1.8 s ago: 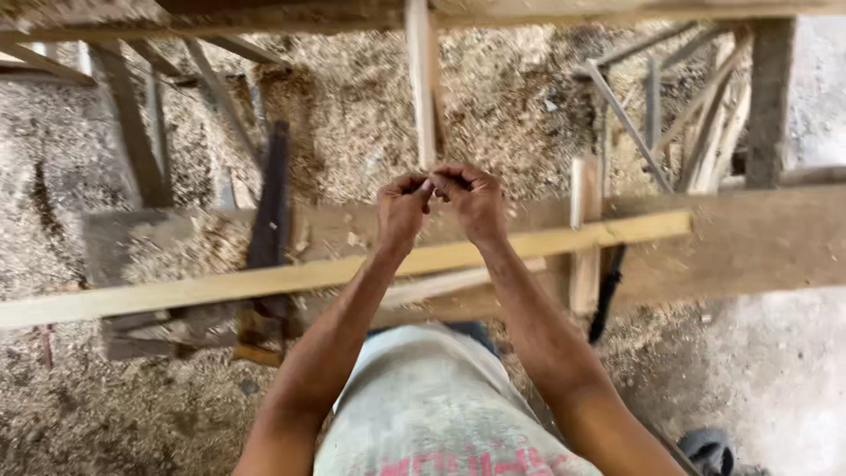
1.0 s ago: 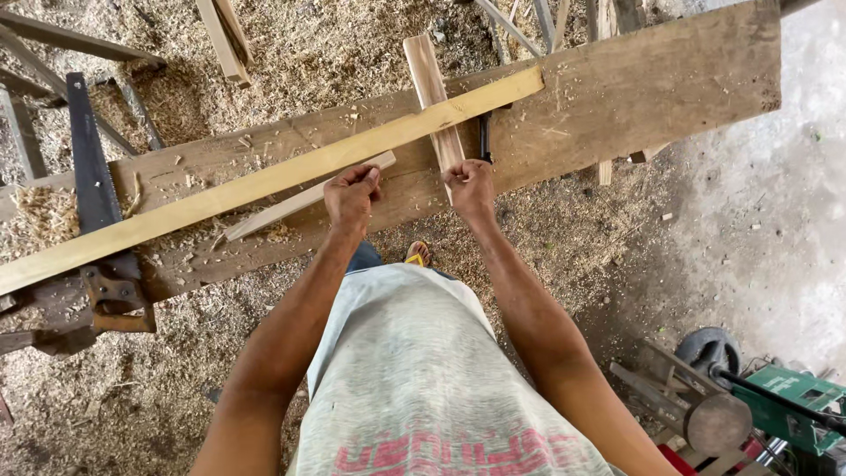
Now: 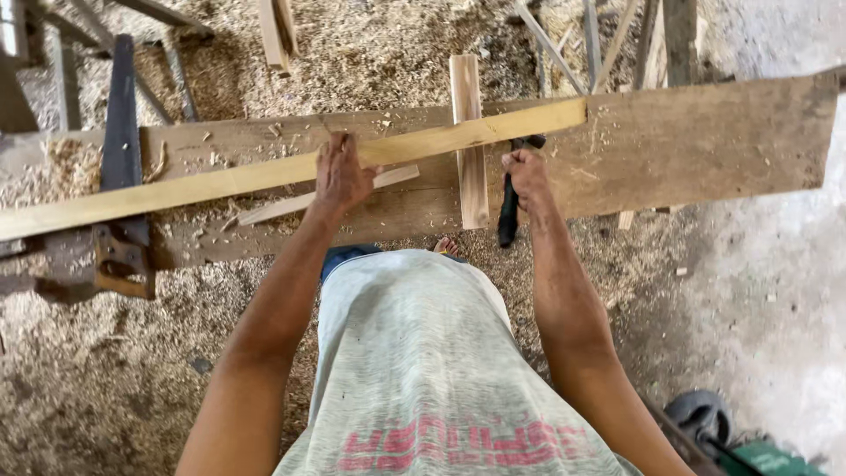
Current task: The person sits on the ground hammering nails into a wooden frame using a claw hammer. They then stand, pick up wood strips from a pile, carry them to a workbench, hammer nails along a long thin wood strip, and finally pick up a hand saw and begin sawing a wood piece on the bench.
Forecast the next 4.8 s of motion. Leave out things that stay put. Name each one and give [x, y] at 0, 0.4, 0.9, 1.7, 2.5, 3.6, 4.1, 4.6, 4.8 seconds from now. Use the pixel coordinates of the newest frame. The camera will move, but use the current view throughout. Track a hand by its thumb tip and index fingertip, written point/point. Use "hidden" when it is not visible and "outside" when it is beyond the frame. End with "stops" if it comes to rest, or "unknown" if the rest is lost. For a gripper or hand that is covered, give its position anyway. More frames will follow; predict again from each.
black claw hammer: [513, 188] [504, 213] [466, 225] [429, 193] [439, 204] [443, 206] [436, 236] stops
long thin yellowish wood strip: [293, 169] [285, 179] [282, 189] [281, 202] [289, 209] [301, 203] [297, 207] [291, 205] [289, 205]
left hand: [386, 162]/[354, 123] [354, 161]/[318, 171] [336, 172]/[302, 186] [326, 183]/[296, 192] [337, 186]/[303, 204] [388, 175]/[389, 169] stops
right hand: [494, 148]/[495, 154] [494, 189]/[497, 196] [460, 220]/[464, 225] [421, 187]/[427, 187] [430, 199]/[436, 201] [436, 187]/[440, 192] [438, 225]/[442, 230] [440, 221]/[442, 226] [439, 214]/[441, 220]

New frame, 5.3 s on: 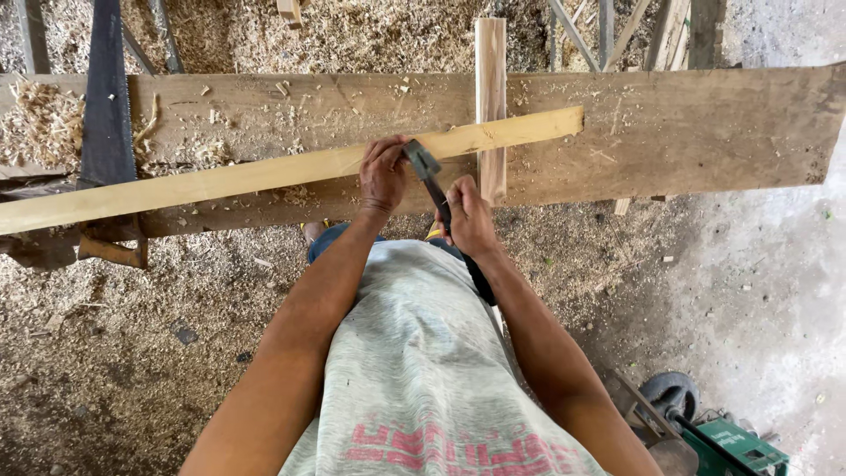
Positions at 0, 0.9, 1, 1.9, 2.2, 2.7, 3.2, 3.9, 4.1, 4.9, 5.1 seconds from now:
black claw hammer: [447, 212] [454, 213] [460, 214] [464, 207] [466, 202] [445, 204] [439, 207] [466, 175] [434, 197] [441, 183] [436, 194]
long thin yellowish wood strip: [291, 171] [289, 170] [289, 171] [287, 170] [284, 170] [281, 172] [285, 173] [276, 171] [275, 172] [269, 175] [265, 176]
left hand: [410, 143]/[412, 136] [409, 142]/[411, 137] [411, 142]/[411, 140] [410, 170]/[404, 132] [410, 162]/[402, 132] [409, 163]/[405, 129] [409, 161]/[405, 132] [412, 158]/[406, 128] [410, 165]/[411, 131] stops
right hand: [452, 188]/[452, 198] [457, 184]/[457, 194] [464, 183]/[463, 192] [475, 173]/[469, 181] [476, 167]/[471, 176] [450, 168]/[449, 178] [444, 174]/[448, 177] [473, 181]/[466, 175] [441, 175]/[448, 169] [451, 172]/[448, 172] [442, 162]/[442, 168]

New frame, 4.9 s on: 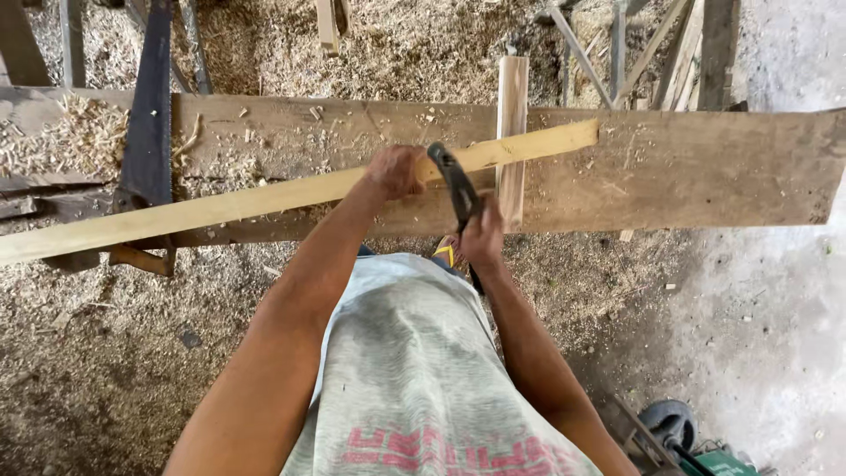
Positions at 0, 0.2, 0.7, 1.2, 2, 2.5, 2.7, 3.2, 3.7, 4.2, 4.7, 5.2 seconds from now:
black claw hammer: [464, 209] [457, 219] [434, 191] [405, 189] [367, 206] [396, 228] [391, 221] [389, 232] [387, 240] [371, 247] [371, 248] [381, 247]
long thin yellowish wood strip: [299, 193] [294, 194] [294, 201] [269, 204] [233, 213] [237, 214] [230, 208] [240, 209] [251, 208] [244, 208] stops
left hand: [431, 189]/[432, 152] [432, 189]/[433, 157] [414, 183]/[398, 155] [378, 163]/[373, 144] [334, 170]/[332, 169] [257, 199]/[257, 192] [261, 186]/[256, 176] [307, 184]/[311, 180] stops
right hand: [474, 199]/[471, 198] [465, 189]/[464, 194] [439, 160]/[437, 170] [398, 159]/[390, 156] [350, 183]/[336, 187] [378, 191]/[381, 203] [379, 189]/[379, 193] [387, 206]/[386, 206] [383, 205]/[380, 219] [368, 216]/[369, 228] [369, 216]/[370, 227] [379, 216]/[380, 222]

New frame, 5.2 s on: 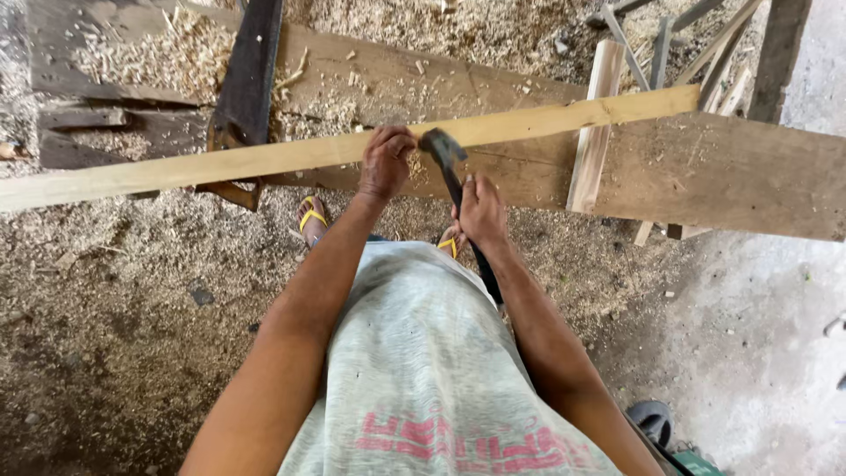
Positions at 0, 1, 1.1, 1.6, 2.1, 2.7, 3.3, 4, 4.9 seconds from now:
black claw hammer: [461, 209] [471, 203] [472, 203] [482, 199] [474, 201] [476, 197] [442, 198] [455, 199] [471, 197]
left hand: [418, 134]/[420, 131] [389, 169]/[388, 140] [389, 170]/[389, 142] [389, 167]/[391, 138] [392, 165]/[395, 133] [388, 167]/[391, 143] [395, 159]/[399, 126] [398, 165]/[407, 120] [474, 175]/[477, 162]
right hand: [467, 178]/[463, 184] [478, 172]/[470, 182] [479, 173]/[471, 183] [489, 174]/[475, 187] [490, 185]/[467, 198] [475, 190]/[469, 185] [441, 185]/[450, 160] [459, 165]/[448, 171] [471, 166]/[459, 160]

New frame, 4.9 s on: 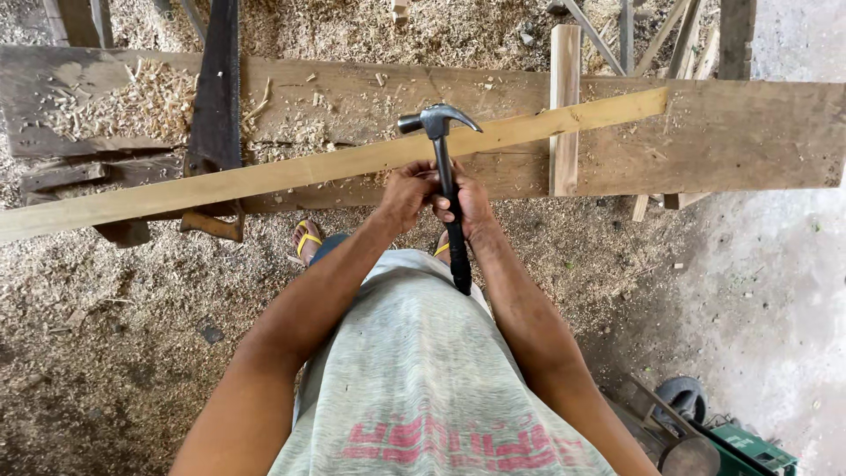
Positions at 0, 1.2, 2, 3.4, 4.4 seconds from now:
black claw hammer: [448, 193] [487, 197] [484, 186] [488, 201] [501, 184]
long thin yellowish wood strip: [333, 165] [361, 152] [360, 154] [358, 156] [344, 160]
left hand: [447, 171]/[449, 158] [456, 128]/[459, 126] [456, 146]/[459, 139] [448, 168]/[440, 109] [430, 155]/[425, 122]
right hand: [444, 163]/[431, 159] [481, 163]/[475, 173] [479, 181]/[479, 194] [478, 187]/[483, 198] [486, 194]/[484, 198]

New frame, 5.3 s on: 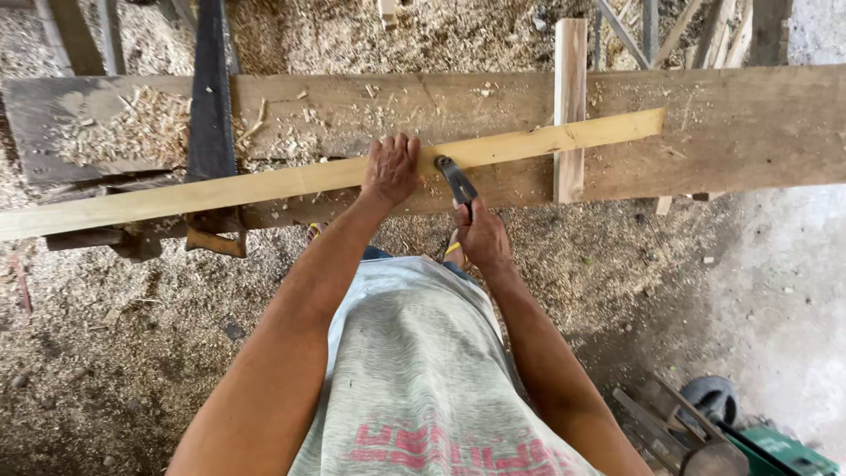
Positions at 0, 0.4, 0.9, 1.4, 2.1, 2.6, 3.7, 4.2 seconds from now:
black claw hammer: [467, 205] [553, 208] [591, 194] [679, 183] [624, 165] stops
long thin yellowish wood strip: [330, 175] [346, 164] [371, 162] [392, 158] [289, 179] [213, 178] [200, 141] [317, 163]
short pale wood block: [570, 111] [570, 111] [578, 109] [705, 96] [688, 91] stops
hand saw with wooden handle: [210, 126] [210, 126] [210, 126] [210, 126] [210, 126] [202, 107] [139, 267] [218, 188]
left hand: [430, 177]/[419, 131] [440, 175]/[425, 117] [486, 184]/[483, 130] [513, 177]/[512, 126] [368, 168]/[324, 154] [223, 228]/[174, 201] [229, 316]/[255, 299] [284, 273]/[312, 268]
right hand: [458, 203]/[466, 200] [541, 180]/[557, 188] [557, 171]/[594, 170] [675, 152]/[687, 162] [438, 183]/[447, 157] [262, 185]/[238, 145] [271, 155]/[258, 137] [288, 177]/[291, 143]

